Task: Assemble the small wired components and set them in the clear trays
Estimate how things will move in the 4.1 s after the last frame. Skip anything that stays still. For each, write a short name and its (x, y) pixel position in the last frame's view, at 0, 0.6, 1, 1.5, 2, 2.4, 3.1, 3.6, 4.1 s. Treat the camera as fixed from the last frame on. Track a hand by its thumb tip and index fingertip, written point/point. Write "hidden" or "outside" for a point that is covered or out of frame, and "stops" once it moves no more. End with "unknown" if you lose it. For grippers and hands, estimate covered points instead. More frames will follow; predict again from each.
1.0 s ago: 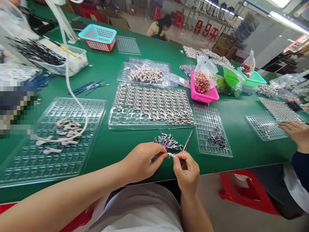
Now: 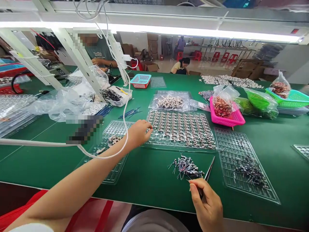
white plastic earbud shell: hidden (161, 128) (166, 135) (183, 168) (179, 168) (183, 175) (181, 172) (182, 173) (181, 169)
small wired component: (189, 181) (188, 181) (194, 181) (195, 181) (193, 181) (189, 183) (187, 181) (190, 180) (194, 179)
left hand: (152, 131)/(152, 131) (161, 131)/(161, 130) (167, 133)/(165, 133) (186, 172)/(187, 168) (182, 168)/(182, 169) (187, 176)/(183, 183) (187, 175)/(180, 181) (186, 176)/(181, 181) (181, 169)/(186, 173)
right hand: (193, 186)/(190, 186) (192, 188)/(189, 187) (200, 189)/(197, 187) (201, 184)/(197, 181) (200, 185)/(198, 186) (193, 188)/(191, 188) (190, 187)/(189, 183) (195, 187)/(193, 186) (201, 186)/(198, 186)

